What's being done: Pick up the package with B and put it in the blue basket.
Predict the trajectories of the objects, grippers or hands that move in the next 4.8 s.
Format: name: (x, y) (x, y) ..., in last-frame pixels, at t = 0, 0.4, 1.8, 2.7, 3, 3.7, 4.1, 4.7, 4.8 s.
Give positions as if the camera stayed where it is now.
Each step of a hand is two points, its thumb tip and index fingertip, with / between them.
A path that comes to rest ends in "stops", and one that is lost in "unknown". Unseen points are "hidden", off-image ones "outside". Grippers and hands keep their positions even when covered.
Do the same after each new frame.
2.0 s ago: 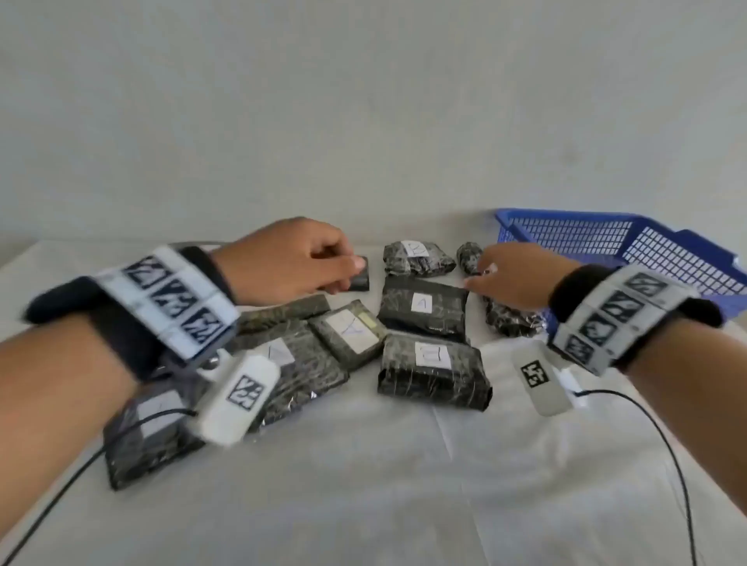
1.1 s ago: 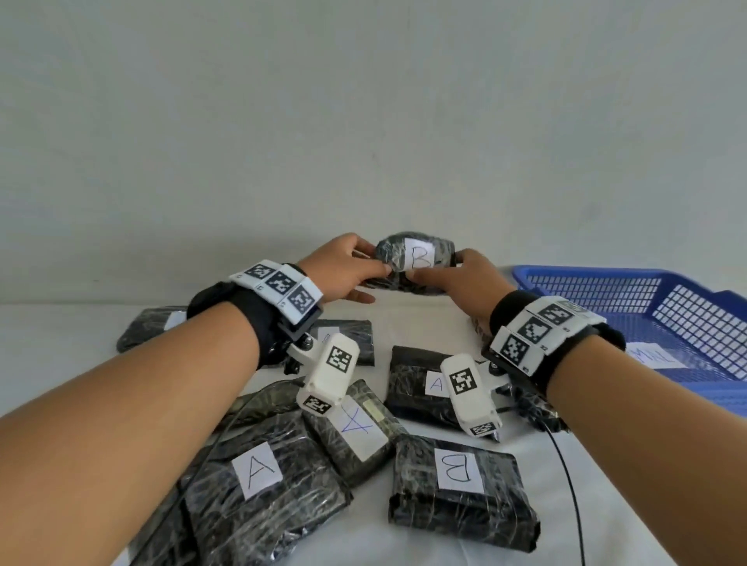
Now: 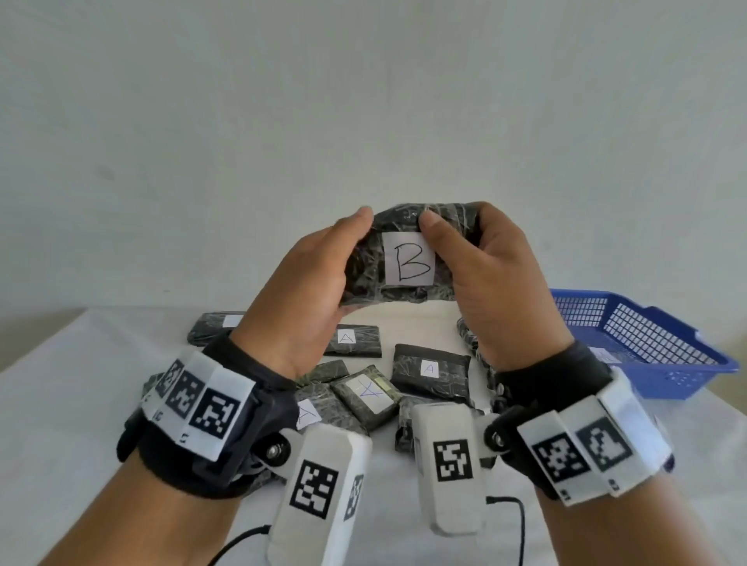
black plastic-wrapped package labeled B: (411, 253) (431, 245) (430, 247) (432, 245) (438, 237) (452, 229) (439, 231) (434, 241) (435, 237)
left hand: (369, 221)/(406, 239) (403, 207)/(413, 244) (383, 231)/(420, 240) (398, 228)/(430, 232) (389, 221)/(408, 198) (411, 225)/(422, 182) (392, 233)/(420, 194) (390, 244)/(420, 214) (402, 238)/(417, 207)
right hand: (426, 209)/(424, 226) (427, 207)/(439, 221) (461, 195)/(459, 194) (464, 200)/(476, 201) (489, 207)/(492, 178) (454, 208)/(503, 174) (475, 215)/(496, 183) (467, 224)/(488, 195) (457, 227)/(495, 189)

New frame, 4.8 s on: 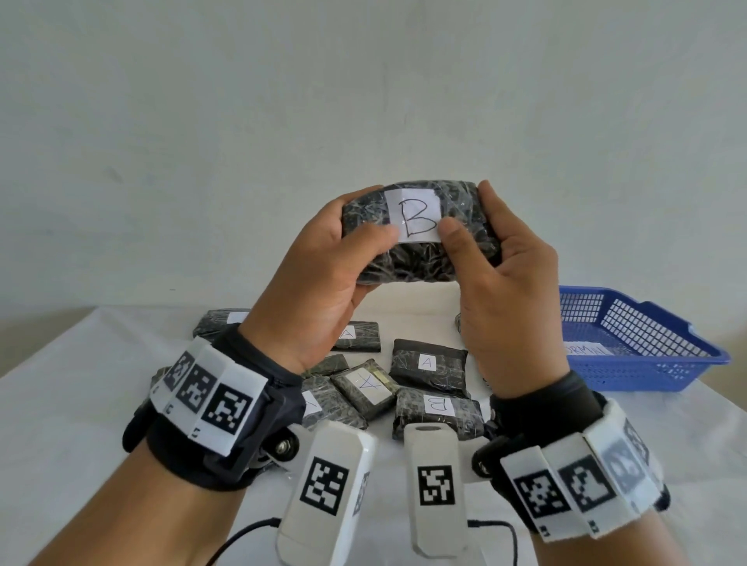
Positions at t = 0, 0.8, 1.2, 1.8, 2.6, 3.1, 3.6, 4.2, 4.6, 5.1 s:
black plastic-wrapped package labeled B: (420, 231) (410, 249) (448, 268) (429, 263) (431, 267) (436, 266) (436, 266) (425, 277) (432, 285) (429, 288)
left hand: (392, 233)/(406, 204) (384, 260)/(397, 232) (411, 257)/(413, 251) (389, 245)/(405, 243) (395, 239)/(410, 248) (367, 226)/(420, 244) (384, 223)/(422, 245) (390, 240)/(406, 251) (399, 257)/(408, 275) (402, 251)/(408, 258)
right hand: (444, 222)/(481, 187) (432, 253)/(459, 208) (488, 227)/(453, 256) (447, 245)/(441, 251) (435, 263)/(442, 262) (477, 236)/(459, 249) (477, 242)/(462, 249) (449, 253)/(453, 250) (482, 243)/(454, 262) (447, 256)/(458, 264)

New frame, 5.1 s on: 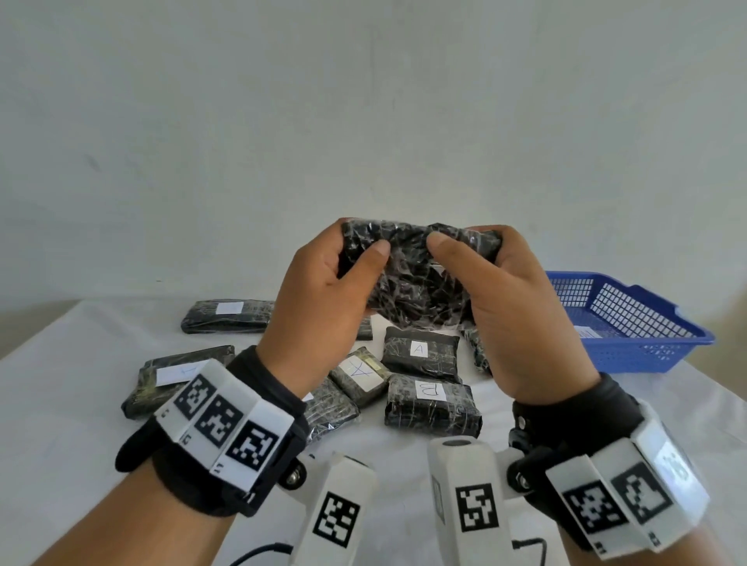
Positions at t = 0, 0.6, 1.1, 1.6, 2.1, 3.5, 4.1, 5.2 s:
black plastic-wrapped package labeled B: (418, 271) (416, 269) (410, 271) (420, 261) (406, 258) (404, 268) (403, 270) (401, 274)
left hand: (389, 232)/(396, 241) (386, 234)/(405, 238) (372, 255)/(393, 246) (401, 263)/(409, 239) (377, 263)/(393, 240) (374, 274)/(367, 219) (384, 270)/(379, 233) (358, 265)/(376, 245)
right hand: (436, 237)/(447, 246) (414, 233)/(446, 240) (449, 252)/(439, 244) (426, 243)/(447, 232) (406, 256)/(442, 216) (442, 242)/(440, 232) (419, 269)/(434, 226) (443, 277)/(432, 244)

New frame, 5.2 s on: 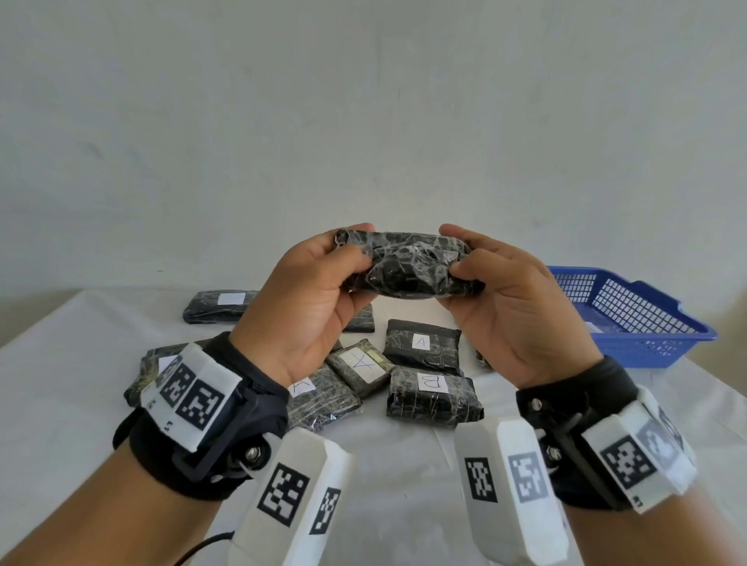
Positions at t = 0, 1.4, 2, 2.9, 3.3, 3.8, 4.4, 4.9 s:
left hand: (363, 255)/(382, 235) (386, 259)/(412, 273) (391, 258)/(414, 272) (399, 276)/(391, 252) (393, 282)/(399, 259) (392, 250)/(385, 272) (401, 255)/(394, 271) (404, 258)/(399, 273)
right hand: (449, 268)/(437, 235) (426, 273)/(385, 272) (419, 278)/(388, 279) (415, 283)/(411, 246) (426, 248)/(394, 259) (422, 263)/(398, 270) (409, 254)/(394, 269) (408, 256)/(393, 261)

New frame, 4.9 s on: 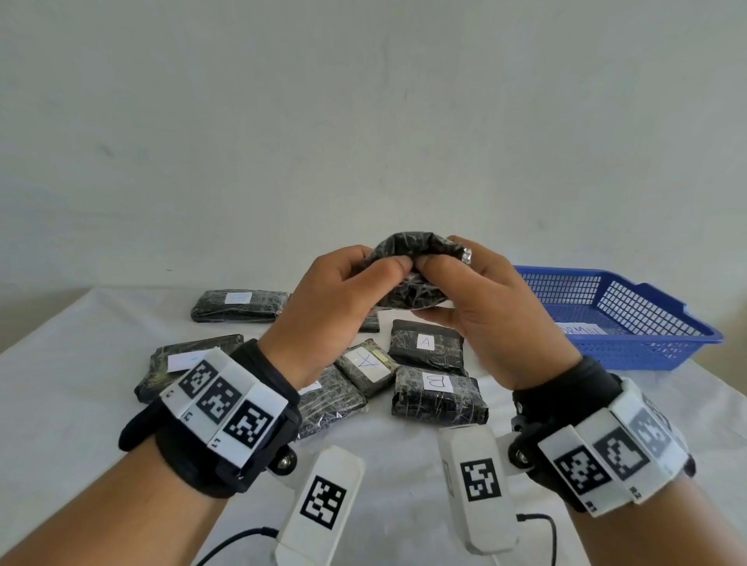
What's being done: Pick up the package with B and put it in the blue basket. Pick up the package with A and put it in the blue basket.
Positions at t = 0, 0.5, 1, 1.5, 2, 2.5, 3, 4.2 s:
black plastic-wrapped package labeled B: (414, 270) (413, 280) (413, 301) (406, 279) (492, 275) (547, 277) (527, 301) hidden
left hand: (411, 258)/(405, 273) (413, 261)/(395, 289) (379, 283)/(385, 290) (392, 276)/(390, 275) (430, 292)/(429, 274) (507, 279)/(498, 275) (491, 281)/(493, 277) (400, 213)/(388, 199)
right hand: (415, 256)/(399, 261) (430, 259)/(402, 271) (454, 265)/(417, 284) (419, 329)/(406, 281) (526, 284)/(519, 275) (575, 264)/(581, 271) (545, 304)/(551, 298) (427, 223)/(418, 197)

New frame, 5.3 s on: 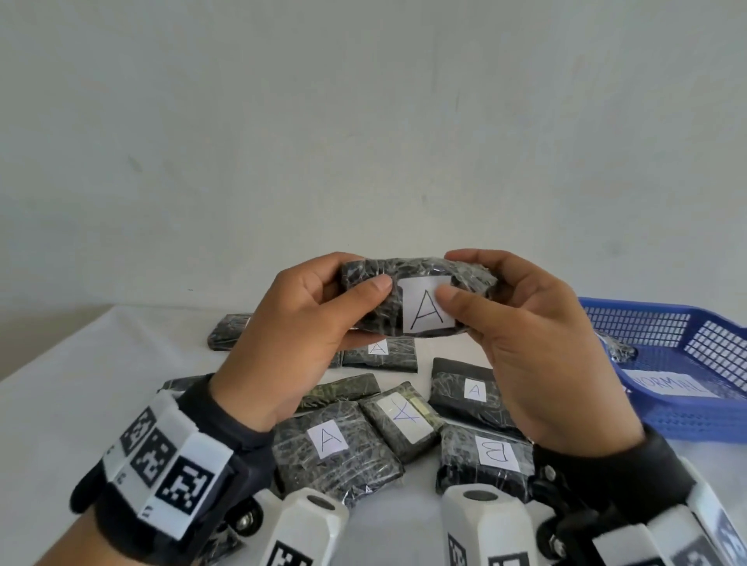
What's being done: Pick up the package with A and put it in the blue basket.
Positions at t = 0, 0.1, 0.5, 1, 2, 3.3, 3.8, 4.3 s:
black plastic-wrapped package labeled A: (417, 296) (414, 294) (417, 313) (428, 314) (420, 300) (425, 296) (427, 293) (426, 286)
left hand: (382, 285)/(390, 284) (382, 286)/(386, 286) (404, 303)/(404, 300) (400, 292)/(417, 299) (384, 292)/(396, 290) (389, 291)/(404, 288) (399, 300)/(404, 286) (404, 289)/(399, 262)
right hand: (443, 291)/(449, 260) (448, 282)/(447, 262) (432, 285)/(436, 283) (427, 286)/(448, 285) (452, 287)/(448, 259) (479, 293)/(462, 261) (443, 293)/(464, 252) (471, 285)/(444, 280)

